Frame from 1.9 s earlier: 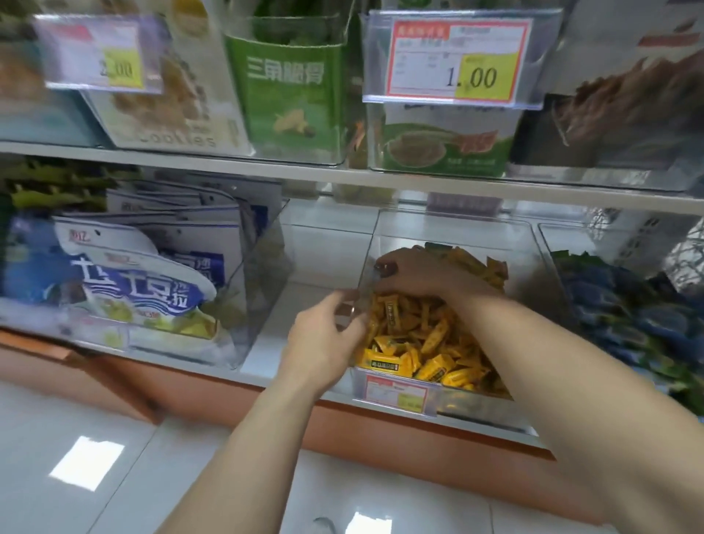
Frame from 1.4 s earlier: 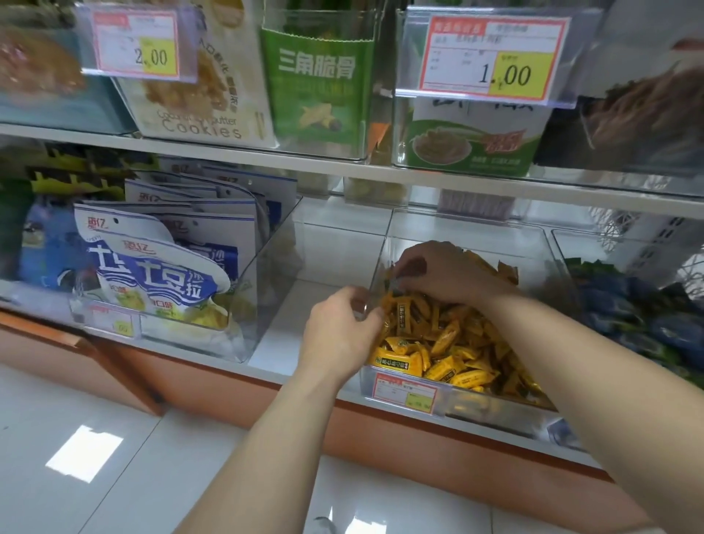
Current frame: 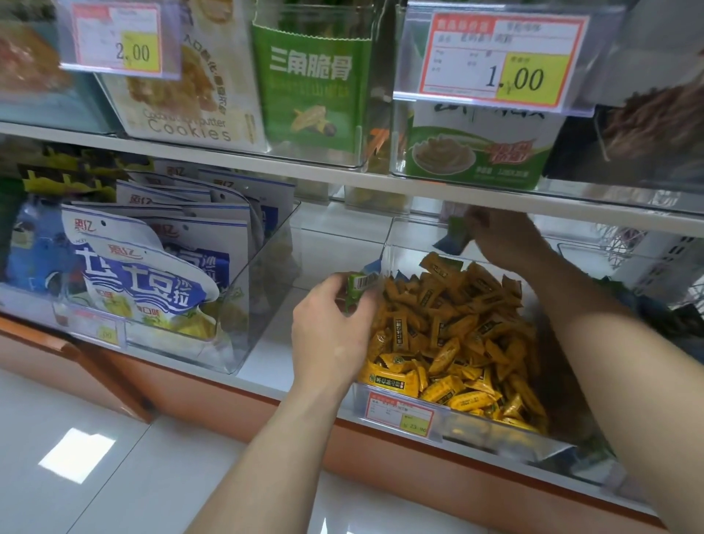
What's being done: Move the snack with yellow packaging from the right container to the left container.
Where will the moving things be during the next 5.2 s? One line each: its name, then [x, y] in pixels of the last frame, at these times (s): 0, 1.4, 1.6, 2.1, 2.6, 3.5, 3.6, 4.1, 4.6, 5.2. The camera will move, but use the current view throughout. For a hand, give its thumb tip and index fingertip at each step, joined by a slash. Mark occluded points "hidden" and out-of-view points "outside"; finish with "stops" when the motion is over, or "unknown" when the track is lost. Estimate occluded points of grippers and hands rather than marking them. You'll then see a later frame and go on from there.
blue and green snack packet: [361, 283] [362, 276] [405, 291] [472, 334] [350, 284] [321, 295] [319, 295] [326, 285] [623, 336] hidden
blue and green snack packet: [454, 235] [448, 254] [480, 292] [491, 313] [365, 290] [336, 300] [336, 302] [343, 290] [638, 346] hidden
left hand: [372, 280]/[368, 286] [376, 278]/[374, 281] [416, 302]/[419, 298] [474, 287]/[477, 298] [399, 293]/[369, 265] [361, 298]/[340, 282] [359, 298]/[338, 283] [367, 289]/[344, 267] [686, 371]/[639, 319] [653, 330]/[611, 284]
right hand: [464, 213]/[460, 222] [453, 245]/[444, 248] [499, 280]/[481, 254] [504, 302]/[495, 287] [438, 263]/[434, 264] [413, 280]/[414, 276] [399, 281]/[398, 271] [422, 262]/[418, 265] outside outside

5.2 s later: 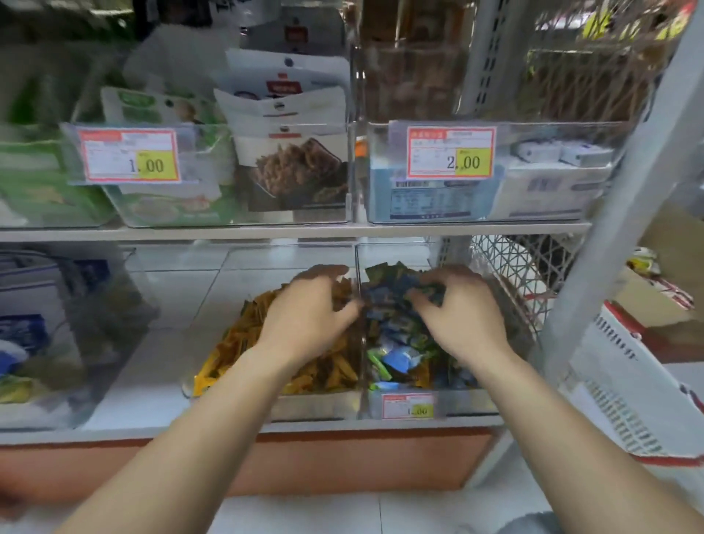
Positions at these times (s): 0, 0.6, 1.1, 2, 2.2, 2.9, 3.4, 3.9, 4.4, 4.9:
blue and green snack packet: hidden hidden hidden [201, 327] [196, 323] [244, 320] [241, 325] [231, 310] [231, 320] [223, 312]
blue and green snack packet: hidden hidden hidden hidden hidden hidden [293, 293] [264, 303] [239, 313] [233, 304]
pile of yellow wrapped snacks: [280, 347] [287, 340] [296, 342] [285, 347] stops
left hand: [363, 298]/[348, 271] [188, 344]/[192, 332] [190, 343]/[191, 331] [200, 328]/[195, 299] [213, 320]/[209, 310] [252, 315]/[249, 312] [249, 320]/[244, 317] [228, 302]/[233, 289] [244, 315]/[234, 297] [237, 302]/[226, 291]
right hand: [412, 288]/[417, 281] [192, 364]/[214, 333] [272, 289]/[298, 276] [212, 315]/[214, 318] [256, 265]/[255, 272] [268, 317]/[268, 319] [292, 294]/[305, 290] [272, 289]/[265, 288] [267, 295]/[273, 288] [285, 279]/[280, 272]

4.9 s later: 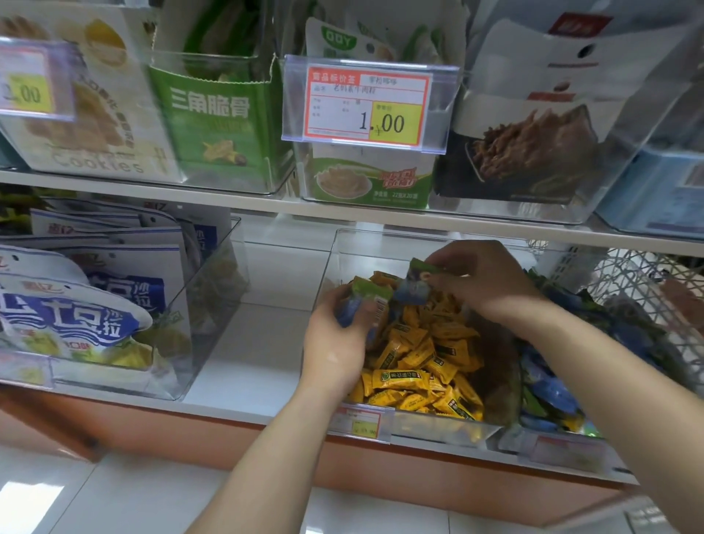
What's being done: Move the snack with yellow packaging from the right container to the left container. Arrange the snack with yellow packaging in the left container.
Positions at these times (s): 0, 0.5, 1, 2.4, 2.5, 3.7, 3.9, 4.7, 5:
blue and green snack packet: [416, 283] [385, 301] [363, 305] [374, 310] [390, 307] hidden hidden hidden hidden
blue and green snack packet: hidden hidden hidden [441, 292] [482, 297] hidden hidden hidden hidden
pile of yellow wrapped snacks: [418, 355] [418, 355] [418, 355] [418, 355] [418, 355] [442, 350] [444, 351] [436, 352] [436, 348]
left hand: [374, 297]/[360, 282] [416, 307]/[395, 283] [381, 308]/[367, 287] [400, 315]/[384, 300] [420, 317]/[394, 289] [426, 339]/[418, 311] [434, 316]/[421, 300] [420, 342]/[396, 322] [430, 288]/[423, 291]
right hand: [425, 277]/[424, 268] [404, 293]/[409, 287] [396, 313]/[399, 316] [429, 308]/[431, 295] [471, 316]/[470, 290] [493, 343]/[492, 289] [492, 343]/[492, 291] [497, 342]/[496, 292] [497, 340]/[496, 293]

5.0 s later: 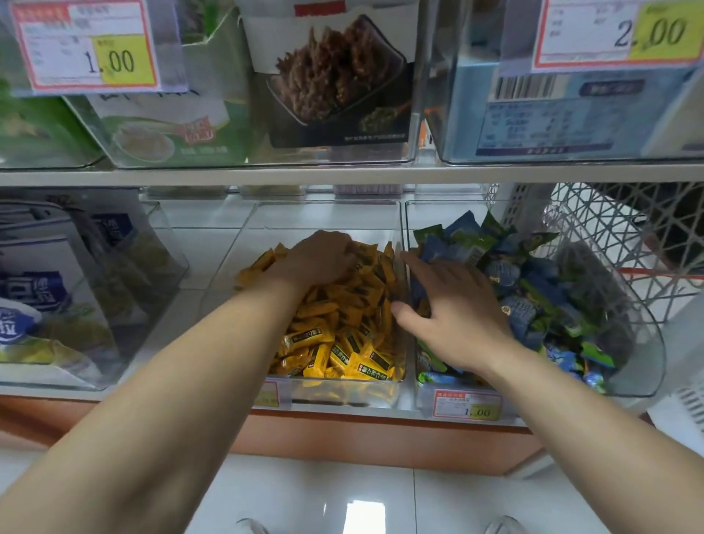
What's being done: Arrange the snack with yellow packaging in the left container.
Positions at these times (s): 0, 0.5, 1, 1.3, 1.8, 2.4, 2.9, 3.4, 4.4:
blue and green snack packet: hidden hidden [363, 271] [388, 263] hidden hidden hidden hidden hidden
left hand: [354, 254]/[351, 259] [349, 266]/[348, 256] [352, 275]/[343, 274] [340, 296]/[350, 276] [375, 253]/[368, 240] [367, 274]/[369, 258] [351, 253]/[350, 237] [361, 269]/[352, 256] [369, 288]/[367, 277]
right hand: [394, 299]/[404, 251] [392, 301]/[401, 252] [364, 285]/[367, 240] [397, 258]/[387, 252] [432, 251]/[439, 235] [390, 296]/[400, 245] [380, 273]/[390, 227] [444, 264]/[445, 254] [430, 251]/[449, 221]

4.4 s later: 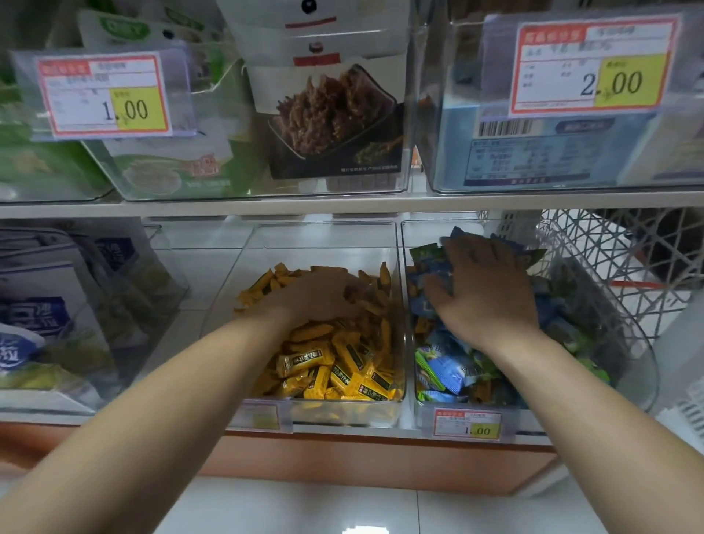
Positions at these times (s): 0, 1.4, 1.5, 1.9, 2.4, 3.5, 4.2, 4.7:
blue and green snack packet: hidden hidden hidden [368, 295] [344, 283] hidden hidden hidden
pile of yellow wrapped snacks: [332, 336] [327, 331] [328, 330] [322, 338] [322, 338] [328, 332] [333, 333] [316, 340]
left hand: [367, 307]/[366, 296] [378, 313]/[372, 297] [377, 317]/[370, 296] [374, 306]/[371, 295] [347, 283]/[344, 266] [342, 282]/[343, 278] [366, 301]/[357, 295] [360, 287]/[362, 279]
right hand: [426, 271]/[443, 241] [384, 318]/[388, 264] [386, 318]/[388, 265] [388, 320]/[388, 266] [369, 312]/[384, 251] [497, 274]/[497, 256] [386, 313]/[392, 266] [369, 296]/[366, 256]

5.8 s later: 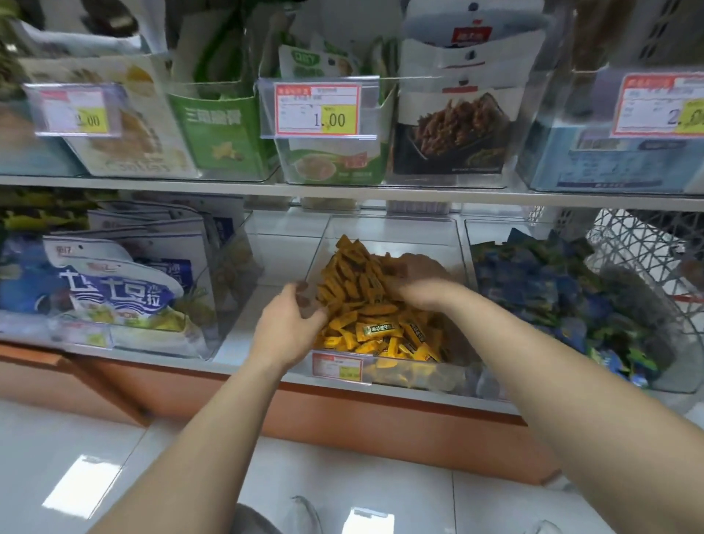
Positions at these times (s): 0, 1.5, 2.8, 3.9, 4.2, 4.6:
blue and green snack packet: hidden hidden hidden [325, 341] [322, 339] [354, 293]
pile of yellow wrapped snacks: [374, 308] [375, 304] [369, 302] [363, 293] stops
left hand: [327, 307]/[304, 282] [343, 332]/[319, 306] [314, 334]/[310, 303] [311, 333]/[313, 308] [310, 333]/[312, 318] [302, 307]/[296, 283]
right hand: [384, 280]/[391, 272] [500, 253]/[478, 239] [375, 292]/[374, 289] [326, 350]/[320, 329] [326, 348]/[317, 314] [357, 291]/[354, 278]

